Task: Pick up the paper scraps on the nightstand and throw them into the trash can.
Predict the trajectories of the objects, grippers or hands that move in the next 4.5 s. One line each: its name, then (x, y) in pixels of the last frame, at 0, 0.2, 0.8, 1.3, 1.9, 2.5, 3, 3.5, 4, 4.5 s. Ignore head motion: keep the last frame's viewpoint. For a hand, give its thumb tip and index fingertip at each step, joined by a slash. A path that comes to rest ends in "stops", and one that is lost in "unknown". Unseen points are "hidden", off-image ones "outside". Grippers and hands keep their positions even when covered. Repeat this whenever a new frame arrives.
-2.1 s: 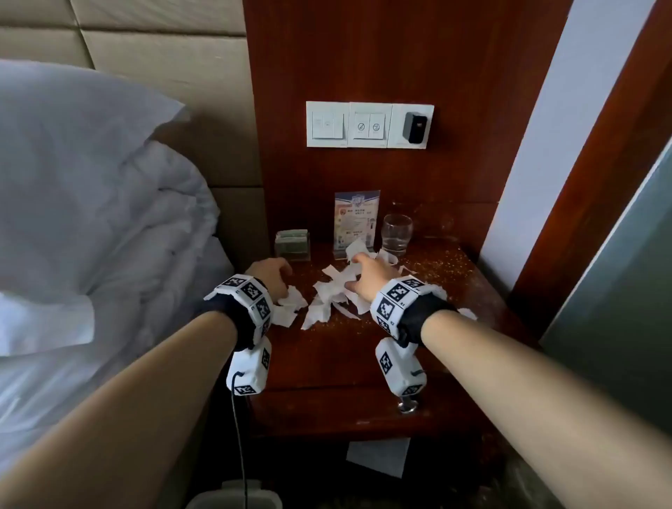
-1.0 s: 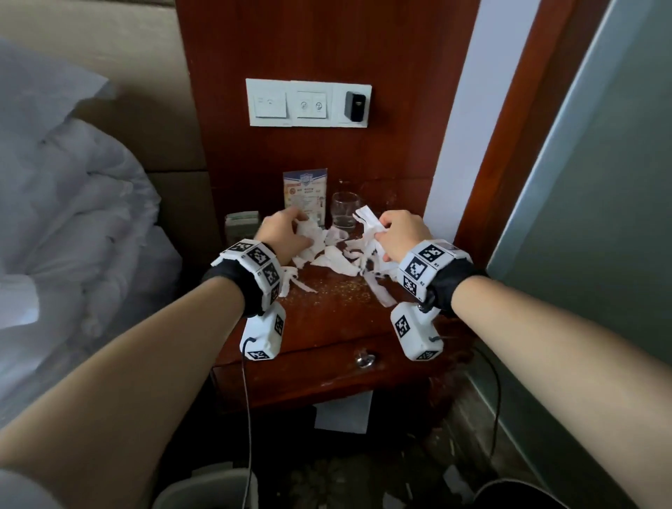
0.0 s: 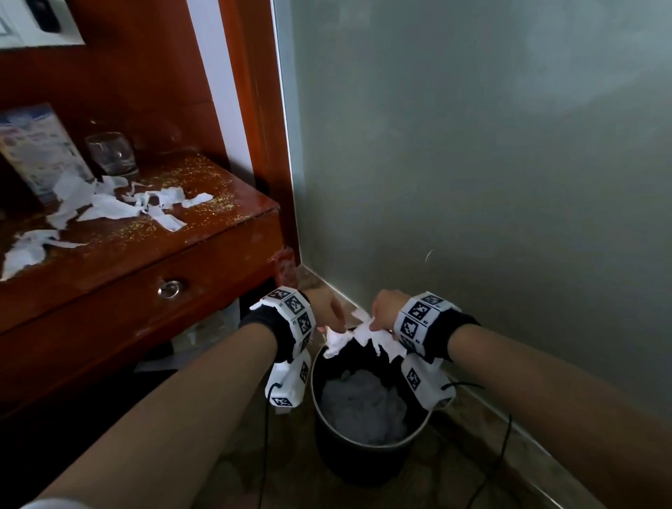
bunch of white paper strips: (376, 338) (375, 362) hidden hidden hidden hidden hidden hidden hidden hidden
white paper scrap with thin tail: (28, 250) (28, 250) (38, 244) (46, 240) (43, 219) (173, 179) (326, 297) (352, 386) hidden hidden
crumpled white paper strips: (165, 207) (165, 207) (165, 207) (171, 216) (168, 194) (240, 173) (360, 290) (382, 359) hidden hidden
small torn white paper pieces: (196, 199) (196, 199) (196, 199) (196, 199) (196, 199) (196, 199) (196, 199) (196, 199) (196, 199) (152, 197)
left hand: (343, 327)/(339, 324) (335, 318)/(334, 316) (89, 219)/(87, 213) (29, 257)/(41, 226) (19, 220)/(30, 214) (166, 170)/(171, 166) (327, 287)/(334, 279) (348, 342)/(352, 325) (244, 219)/(247, 219) (83, 223)/(76, 207)
right hand: (372, 328)/(380, 328) (370, 323)/(374, 322) (181, 207)/(187, 190) (178, 224)/(151, 199) (168, 184)/(163, 184) (250, 161)/(239, 165) (366, 284)/(362, 278) (383, 340)/(388, 337) (273, 208)/(275, 207) (170, 203)/(150, 191)

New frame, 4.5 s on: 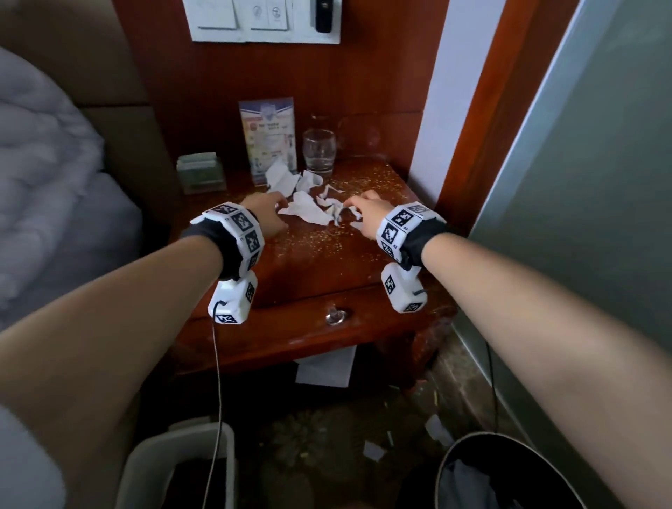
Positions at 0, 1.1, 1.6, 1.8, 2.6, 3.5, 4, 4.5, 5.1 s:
wide white paper scrap: (306, 209) (311, 221) (424, 279) (472, 345) hidden hidden hidden hidden hidden
small torn white paper pieces: (346, 212) (368, 216) (481, 314) (533, 405) hidden hidden hidden hidden hidden
large white paper scrap: (280, 178) (280, 178) (280, 178) (280, 178) (280, 178) (278, 181) (285, 192) stops
curled white paper scraps: (310, 180) (310, 180) (310, 180) (310, 180) (310, 180) (310, 180) (310, 180) (307, 181) (323, 178)
left hand: (287, 224)/(284, 204) (301, 214)/(306, 215) (414, 275)/(420, 273) (464, 338)/(472, 337) (512, 406)/(510, 396) (267, 203)/(265, 193) (258, 192)/(279, 175) (261, 200)/(273, 195) (259, 193)/(270, 196)
right hand: (360, 224)/(346, 204) (387, 208)/(379, 210) (486, 300)/(477, 298) (535, 388)/(525, 376) (527, 424)/(531, 430) (320, 210)/(326, 190) (327, 198)/(320, 180) (327, 191)/(322, 191) (321, 163)/(321, 168)

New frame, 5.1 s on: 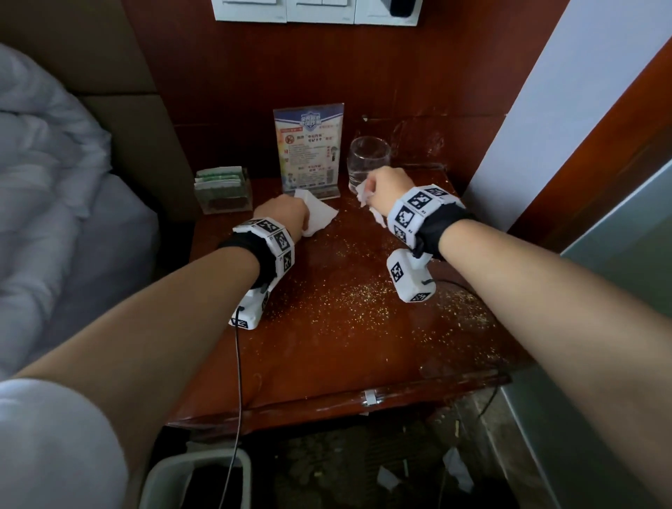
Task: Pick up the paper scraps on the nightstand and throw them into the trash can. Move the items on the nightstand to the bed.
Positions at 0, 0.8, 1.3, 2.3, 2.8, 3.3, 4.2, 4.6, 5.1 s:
large white paper scrap: (315, 212) (384, 256) (481, 431) hidden hidden hidden hidden hidden hidden
curled white paper scraps: (369, 204) (457, 277) (561, 501) outside outside outside hidden hidden hidden
left hand: (291, 223)/(303, 223) (388, 260)/(393, 263) (506, 465)/(517, 464) outside outside outside (405, 343)/(406, 333) (249, 226)/(237, 202) (224, 196)/(211, 156)
right hand: (370, 191)/(369, 193) (461, 278)/(458, 278) (565, 508)/(561, 486) outside outside outside (490, 356)/(478, 355) (333, 220)/(357, 186) (311, 139)/(308, 84)

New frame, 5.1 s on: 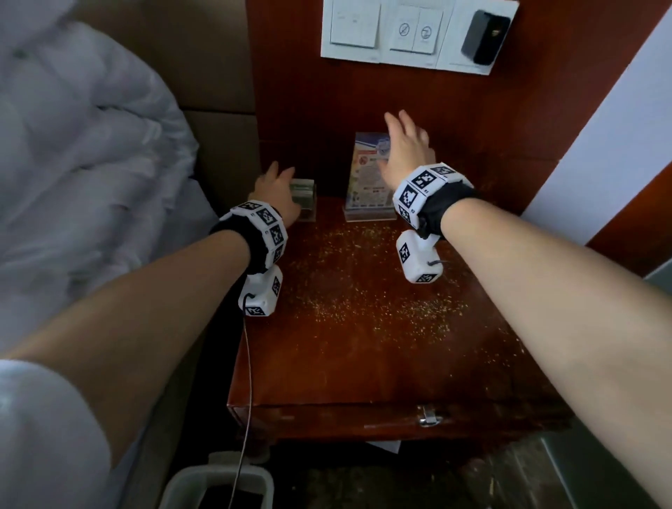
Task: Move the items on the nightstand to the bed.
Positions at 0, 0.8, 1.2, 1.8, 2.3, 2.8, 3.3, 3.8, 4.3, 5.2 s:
clear holder with green cards: (300, 199) (291, 195) (268, 186) (179, 319) hidden hidden hidden hidden hidden hidden
acrylic sign stand with printed notice: (370, 177) (368, 173) (364, 172) (348, 283) hidden hidden hidden hidden hidden hidden
left hand: (296, 205)/(290, 169) (271, 191)/(283, 179) (245, 181)/(258, 166) (113, 323)/(173, 281) unknown
right hand: (385, 161)/(389, 114) (388, 131)/(387, 127) (378, 120)/(373, 116) (357, 208)/(351, 183) unknown

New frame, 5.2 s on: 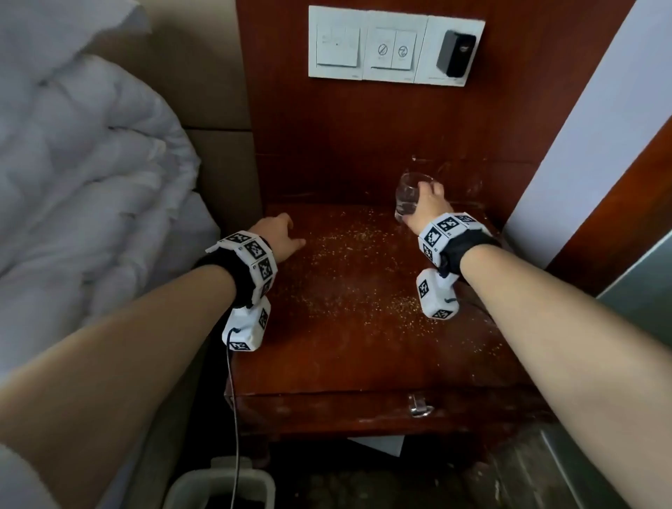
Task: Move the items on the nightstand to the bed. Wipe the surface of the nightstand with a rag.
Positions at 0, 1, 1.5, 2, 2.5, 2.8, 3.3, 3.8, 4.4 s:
clear drinking glass: (413, 196) (353, 201) (210, 314) outside hidden outside outside outside outside
left hand: (306, 238)/(290, 226) (337, 229)/(313, 186) (248, 340)/(201, 254) outside unknown
right hand: (401, 215)/(419, 188) (360, 193)/(357, 195) (209, 287)/(238, 211) unknown

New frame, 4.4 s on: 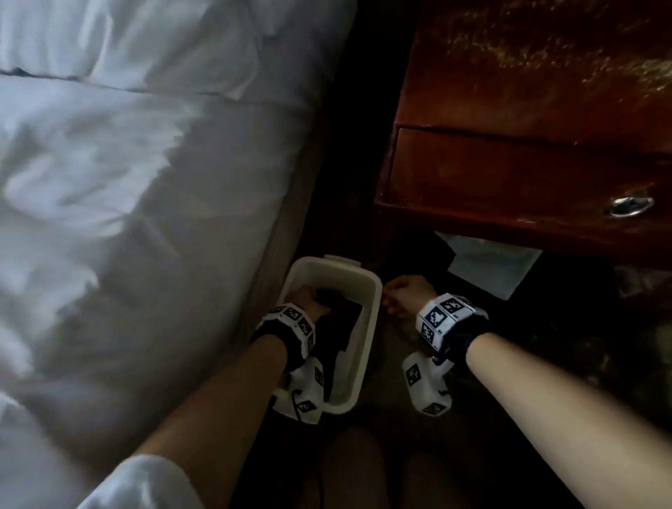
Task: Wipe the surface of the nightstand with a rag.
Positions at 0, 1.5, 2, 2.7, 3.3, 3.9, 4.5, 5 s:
brown rag: hidden (344, 274) (369, 186) (477, 96) (476, 119) (471, 122) (459, 64) (468, 13)
left hand: (330, 308)/(314, 295) (328, 264)/(326, 266) (348, 170)/(332, 151) outside/(403, 27) (443, 29)/(422, 46) (462, 103)/(442, 76) (449, 53)/(430, 31) (457, 10)/outside
right hand: (384, 290)/(380, 293) (357, 279)/(363, 274) (395, 185)/(397, 160) outside (557, 40)/(557, 36) (506, 120)/(497, 89) (487, 76)/(482, 39) (492, 15)/outside

